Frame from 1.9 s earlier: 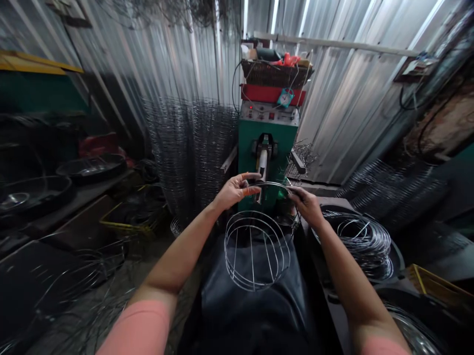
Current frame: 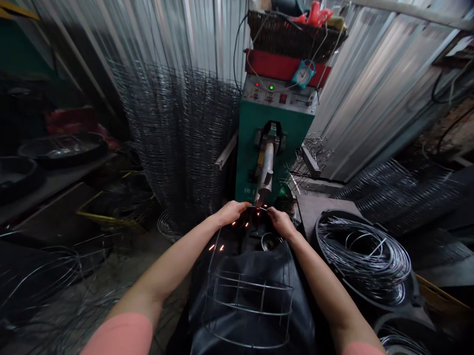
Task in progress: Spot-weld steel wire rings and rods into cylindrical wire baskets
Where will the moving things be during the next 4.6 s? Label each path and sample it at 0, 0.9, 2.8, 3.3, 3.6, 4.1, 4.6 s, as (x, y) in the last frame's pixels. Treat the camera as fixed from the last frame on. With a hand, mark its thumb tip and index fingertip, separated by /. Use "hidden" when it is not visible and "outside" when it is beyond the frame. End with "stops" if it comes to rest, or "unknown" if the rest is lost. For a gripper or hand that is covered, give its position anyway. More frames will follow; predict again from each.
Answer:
round wire basket with arched handles: (250, 301) (246, 292) (230, 295) (235, 277) (238, 267) (241, 257) (240, 256)
left hand: (244, 210)/(251, 206) (239, 209)/(241, 199) unknown
right hand: (268, 213)/(265, 213) (292, 262)/(289, 264) (274, 346)/(267, 329) outside outside outside (308, 253)/(307, 259)

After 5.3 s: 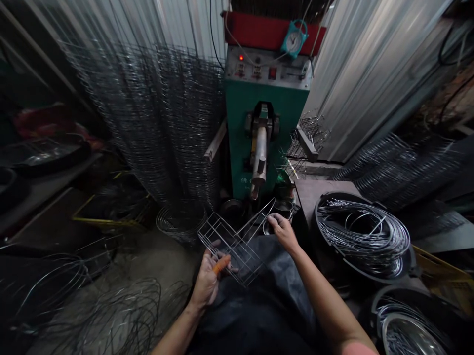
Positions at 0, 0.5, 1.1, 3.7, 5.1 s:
round wire basket with arched handles: (230, 248) (231, 244) (230, 234) (235, 252) (229, 240)
left hand: (226, 257)/(219, 241) (225, 246)/(219, 236) (225, 234)/(218, 227) (222, 245)/(219, 243) (216, 236)/(213, 236)
right hand: (268, 216)/(268, 224) (263, 209)/(262, 218) (259, 201)/(259, 207) outside (261, 205)/(261, 211)

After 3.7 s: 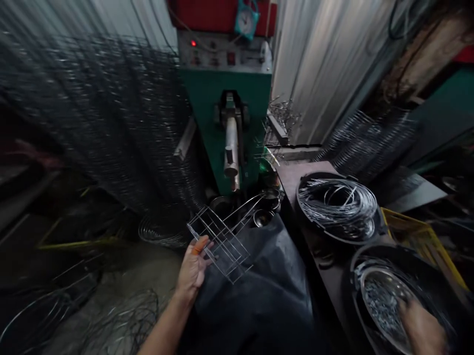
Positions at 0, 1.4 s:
round wire basket with arched handles: (220, 244) (213, 233)
left hand: (205, 240)/(203, 239) (198, 232)/(197, 233)
right hand: (400, 295)/(397, 304) (241, 195)/(242, 201)

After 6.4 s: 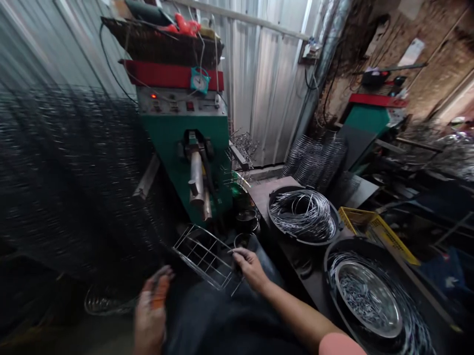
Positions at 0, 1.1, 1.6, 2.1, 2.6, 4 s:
shallow round wire basket: (208, 258) (206, 269) (204, 268) (190, 250) (195, 246) (197, 245)
curved steel handle wire: hidden (312, 195) (275, 205) (222, 219) (216, 220) (223, 210)
left hand: (161, 277)/(161, 269) (205, 267)/(198, 263) (202, 265)/(198, 262) (189, 240)/(188, 242) (193, 235)/(191, 238) (190, 239)/(188, 230)
right hand: (232, 254)/(227, 256) (313, 199)/(314, 201) (296, 182)/(296, 186) (233, 215)/(230, 215) (223, 216)/(222, 218) (267, 200)/(267, 195)

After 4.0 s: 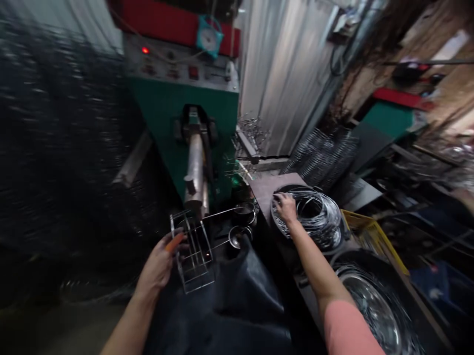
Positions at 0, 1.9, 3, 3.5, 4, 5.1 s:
shallow round wire basket: (193, 250) (201, 252) (190, 239) (190, 236) (190, 236) (204, 302)
curved steel handle wire: (226, 211) (233, 214) (221, 207) (219, 204) (217, 203) (238, 213)
curved steel handle wire: hidden (233, 230) (221, 219) (219, 214) (217, 213) (273, 263)
left hand: (185, 245)/(182, 231) (214, 250)/(206, 233) (186, 229)/(177, 223) (185, 225)/(179, 219) unknown
right hand: (276, 202)/(275, 197) (241, 231)/(240, 227) (225, 218)/(222, 218) (224, 214)/(221, 215) (222, 211)/(220, 212) (242, 319)/(233, 319)

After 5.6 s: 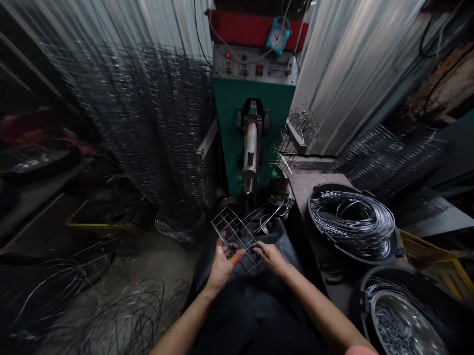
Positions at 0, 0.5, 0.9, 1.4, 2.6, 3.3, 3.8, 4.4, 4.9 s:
shallow round wire basket: (238, 240) (239, 241) (241, 242) (238, 242) (243, 213) (244, 211) (241, 209) (240, 207) (241, 211)
curved steel handle wire: (265, 209) (266, 209) (265, 210) (264, 211) (263, 188) (260, 186) stops
curved steel handle wire: (276, 214) (273, 222) (274, 228) (274, 231) (264, 197) (263, 195) (259, 190) (257, 187) (259, 191)
left hand: (242, 251)/(226, 233) (243, 254)/(227, 233) (246, 258)/(231, 234) (243, 254)/(231, 238) (242, 204)/(234, 201) (242, 201)/(233, 198) (239, 200)/(230, 197) (237, 195)/(228, 193) (236, 201)/(230, 197)
right hand: (253, 251)/(249, 251) (278, 220)/(278, 221) (279, 224)/(282, 225) (279, 219)/(281, 222) (261, 187)/(265, 188) (262, 183)/(262, 185) (258, 180)/(259, 183) (255, 177)/(257, 180) (257, 182)/(260, 185)

